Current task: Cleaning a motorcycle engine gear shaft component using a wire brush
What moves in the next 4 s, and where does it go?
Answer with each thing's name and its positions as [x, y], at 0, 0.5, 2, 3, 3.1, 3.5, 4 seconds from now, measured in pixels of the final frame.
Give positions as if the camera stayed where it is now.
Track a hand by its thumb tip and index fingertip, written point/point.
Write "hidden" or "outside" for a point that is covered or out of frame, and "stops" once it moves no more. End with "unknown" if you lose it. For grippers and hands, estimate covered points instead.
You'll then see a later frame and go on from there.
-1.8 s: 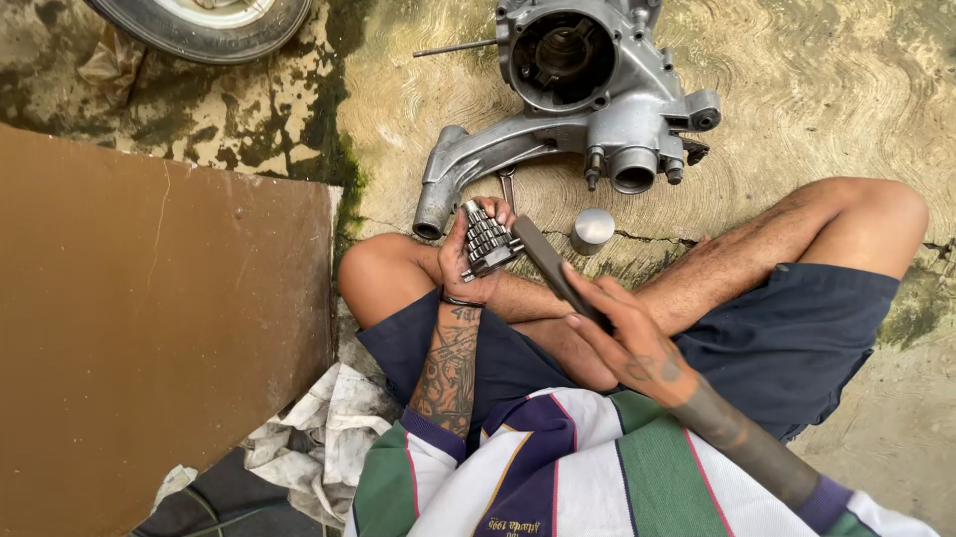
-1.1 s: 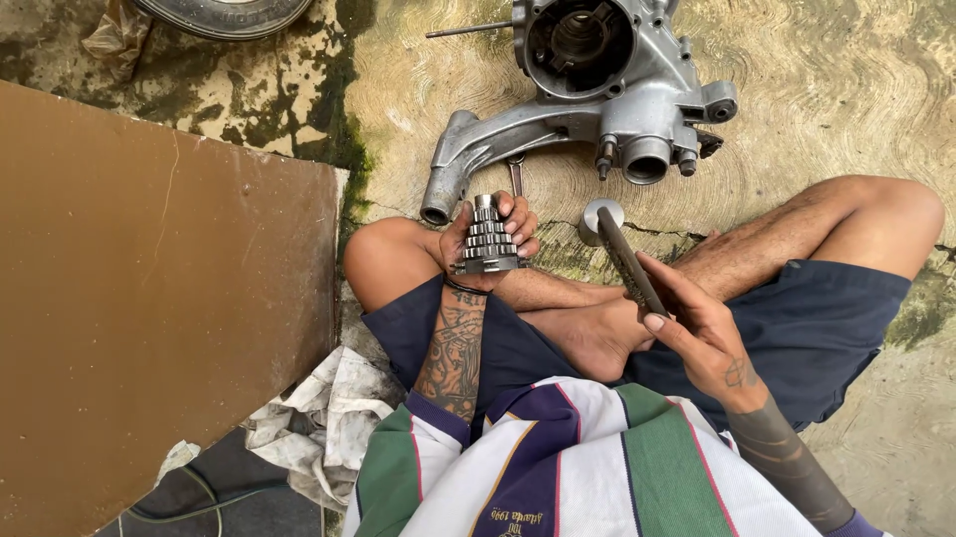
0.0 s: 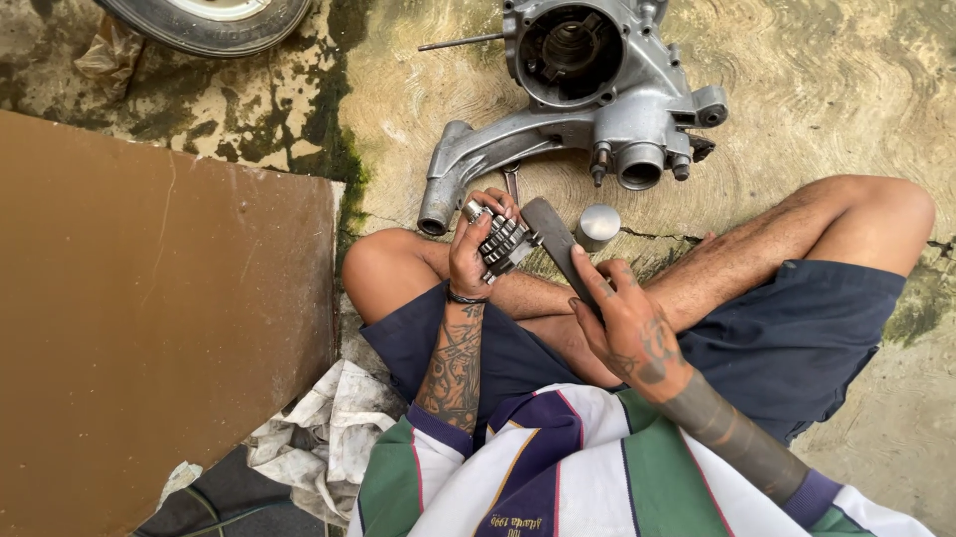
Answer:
steel stepped gear cluster: [500, 239] [504, 236] [503, 240] [501, 234] [468, 228] [460, 250] [479, 261]
dark wooden wire brush: [571, 261] [575, 253] [575, 265] [569, 253] [581, 294] [625, 287] [595, 282]
left hand: [484, 214]/[496, 212] [492, 214]/[494, 210] [490, 214]/[494, 214] [493, 212]/[500, 179] [445, 211]/[459, 204] [432, 233]/[451, 225] [459, 244]/[476, 234]
right hand: [575, 303]/[574, 250] [581, 293]/[577, 238] [579, 305]/[574, 250] [574, 286]/[566, 229] [591, 327]/[577, 279] [638, 320]/[630, 265] [600, 300]/[575, 243]

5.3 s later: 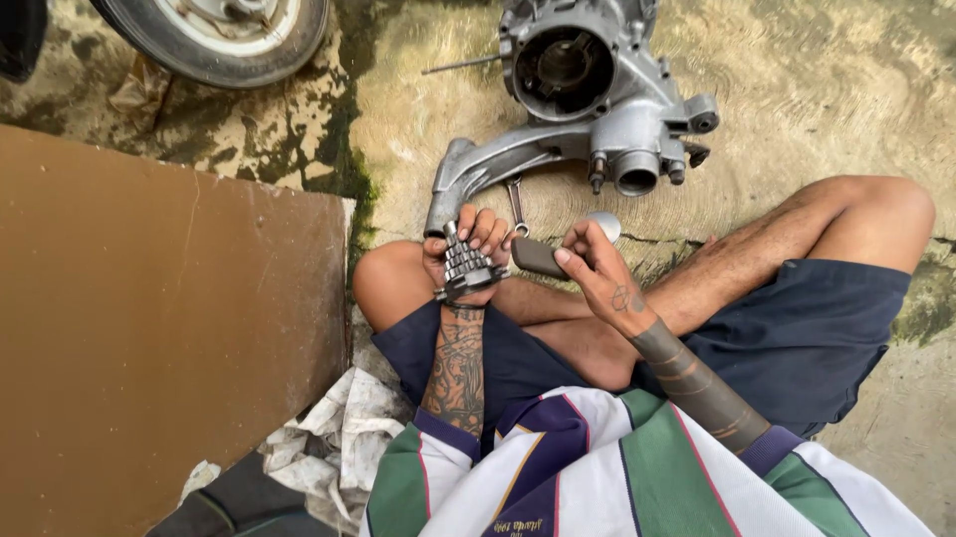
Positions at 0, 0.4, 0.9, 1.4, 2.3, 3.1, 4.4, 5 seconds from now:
steel stepped gear cluster: [465, 265] [457, 263] [478, 258] [494, 262] [500, 262] [475, 264] [492, 274] [538, 244]
dark wooden wire brush: [556, 264] [563, 251] [556, 277] [552, 270] [541, 250] [546, 276] [547, 274] [559, 282]
left hand: [439, 249]/[457, 240] [432, 247]/[448, 237] [459, 235]/[469, 234] [480, 239]/[483, 239] [490, 240]/[491, 240] [460, 247]/[465, 246] [471, 256]/[485, 251] [531, 229]/[559, 237]
right hand: [560, 251]/[566, 247] [573, 243]/[577, 240] [566, 289]/[564, 258] [560, 282]/[557, 259] [550, 268]/[551, 243] [557, 293]/[556, 273] [522, 290]/[525, 254] [557, 299]/[556, 268]

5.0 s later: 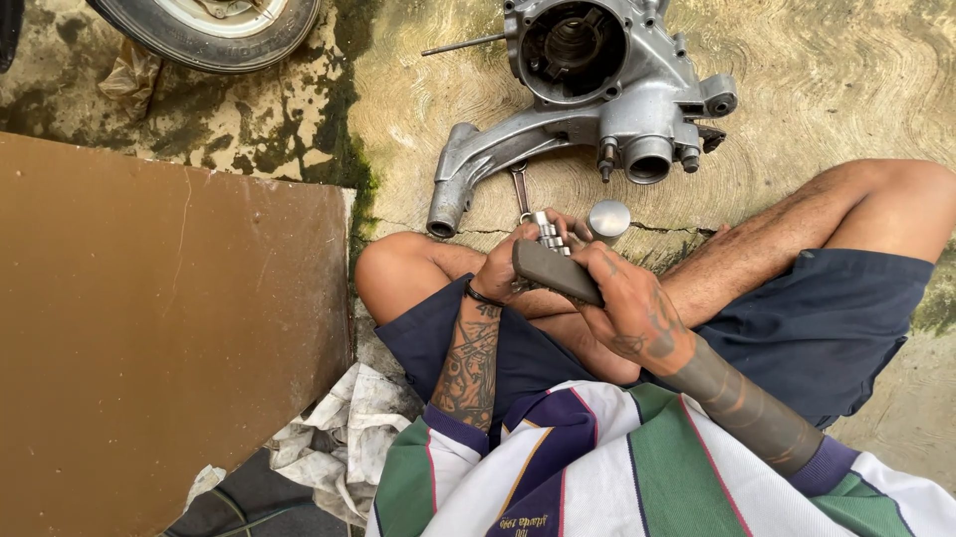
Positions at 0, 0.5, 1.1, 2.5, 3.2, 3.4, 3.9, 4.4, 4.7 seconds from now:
steel stepped gear cluster: [548, 237] [552, 255] [526, 225] [516, 216] [515, 232] [513, 232] [514, 232] [505, 236] [514, 239]
dark wooden wire brush: [571, 277] [599, 251] [645, 261] [591, 246] [649, 241] [595, 256] [593, 251] [619, 242] [606, 249]
left hand: [541, 221]/[570, 229] [548, 224]/[562, 215] [501, 212]/[553, 187] [496, 205]/[530, 178] [494, 217]/[535, 201] [493, 221]/[538, 205] [493, 220]/[542, 195] [483, 220]/[534, 195] [494, 224]/[545, 201]
right hand: [568, 295]/[567, 263] [588, 269]/[592, 223] [613, 288]/[628, 210] [594, 275]/[587, 223] [652, 258]/[645, 220] [592, 274]/[581, 240] [593, 266]/[584, 234] [616, 257]/[610, 225] [612, 263]/[599, 234]

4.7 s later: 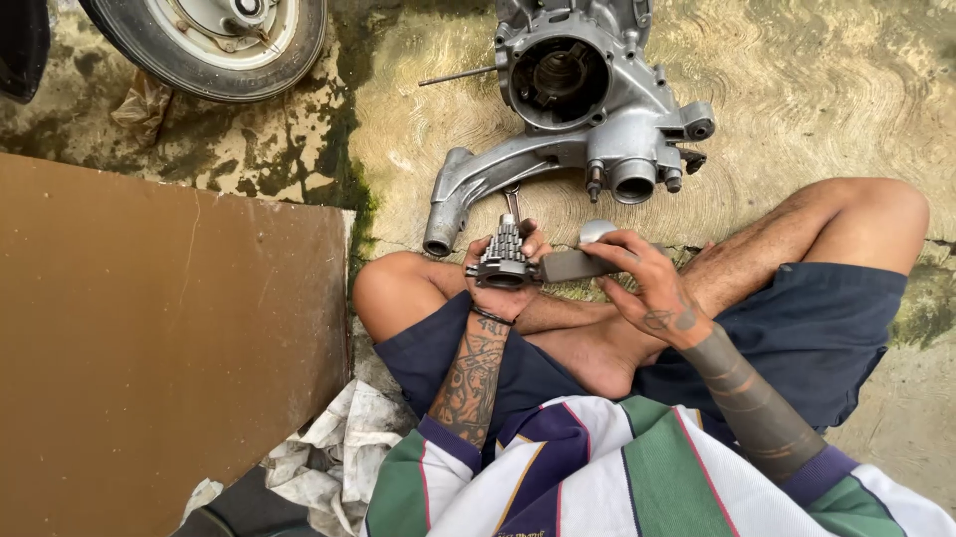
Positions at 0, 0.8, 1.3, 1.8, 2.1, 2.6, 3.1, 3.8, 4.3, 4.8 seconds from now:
steel stepped gear cluster: [505, 257] [522, 267] [533, 305] [533, 313] [538, 325] [555, 320] [577, 260] [554, 277] [556, 282] [561, 281]
dark wooden wire brush: [592, 264] [592, 283] [589, 245] [577, 260] [581, 275] [622, 295] [665, 248] [638, 276] [633, 260] [631, 242]
left hand: [486, 242]/[533, 219] [497, 250]/[558, 226] [514, 291]/[573, 284] [528, 305]/[566, 295] [543, 315]/[573, 301] [530, 258]/[592, 282] [492, 294]/[574, 225] [534, 283]/[572, 241] [563, 286]/[576, 238] [560, 296]/[588, 257]
right hand: [597, 278]/[584, 250] [602, 297]/[586, 266] [593, 266]/[582, 215] [556, 282]/[571, 273] [562, 301]/[571, 287] [588, 312]/[590, 287] [618, 262]/[632, 248] [650, 245]/[619, 247] [633, 225]/[619, 215] [610, 230]/[601, 214]

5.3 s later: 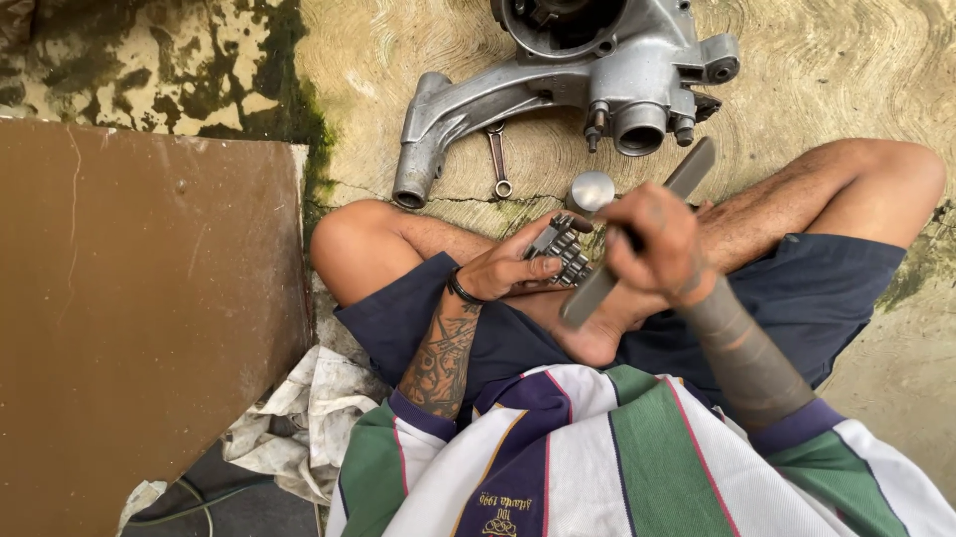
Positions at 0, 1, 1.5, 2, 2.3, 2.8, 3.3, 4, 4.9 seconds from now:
steel stepped gear cluster: [562, 254] [550, 241] [609, 280] [679, 436] [674, 521] outside outside [576, 416] [589, 322]
dark wooden wire brush: [635, 236] [678, 248] [698, 310] [830, 490] [895, 384] [814, 280] [701, 208] [672, 240] [693, 242]
left hand: [565, 266]/[588, 218] [515, 205]/[587, 214] [575, 222]/[632, 272] [638, 361]/[732, 397] [626, 489]/[792, 529] outside/[807, 534] outside [595, 472]/[564, 322] [602, 378]/[600, 230]
right hand: [608, 231]/[596, 212] [667, 183]/[663, 165] [667, 287]/[645, 244] [751, 456]/[701, 426] outside/[858, 273] [845, 207]/[788, 223] [750, 159]/[679, 168] [695, 215]/[655, 170] [722, 269]/[661, 205]

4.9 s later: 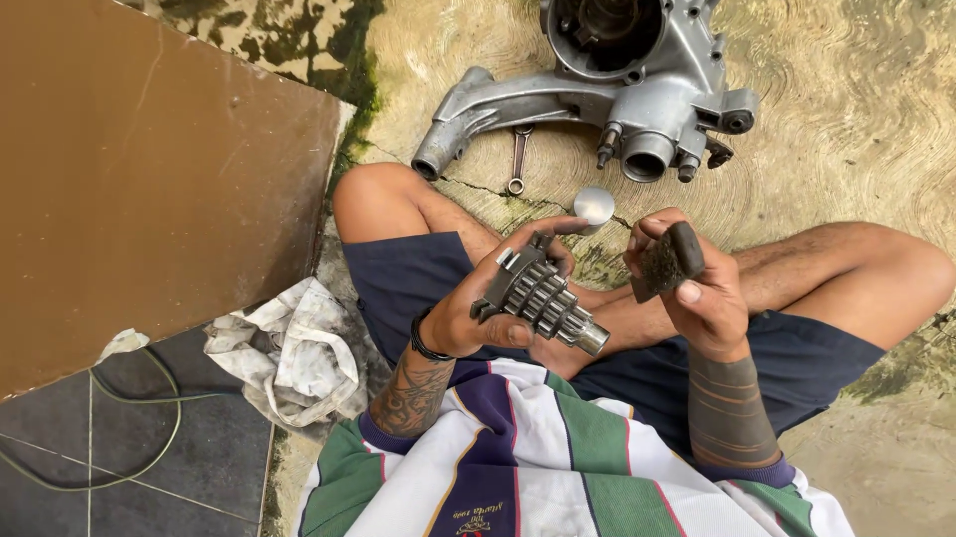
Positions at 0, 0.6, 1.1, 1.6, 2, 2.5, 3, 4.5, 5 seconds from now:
steel stepped gear cluster: [538, 295] [551, 321] [561, 356] [575, 356] [587, 332] [577, 387] [574, 423] [560, 402] [572, 406]
dark wooden wire brush: [666, 261] [658, 324] [649, 370] [652, 352] [648, 344] [656, 363] [663, 429] [643, 378] [648, 389]
left hand: [531, 346]/[577, 217] [561, 368]/[579, 251] [570, 391]/[592, 293] [581, 376]/[607, 303] [597, 371]/[629, 281] [550, 459]/[619, 291] [566, 487]/[610, 357] [535, 478]/[600, 326] [573, 476]/[612, 349]
right hand: [686, 294]/[646, 218] [677, 344]/[641, 278] [672, 388]/[640, 325] [672, 373]/[644, 306] [658, 365]/[640, 308] [665, 394]/[635, 331] [689, 448]/[668, 388] [646, 399]/[638, 348] [665, 409]/[641, 366]

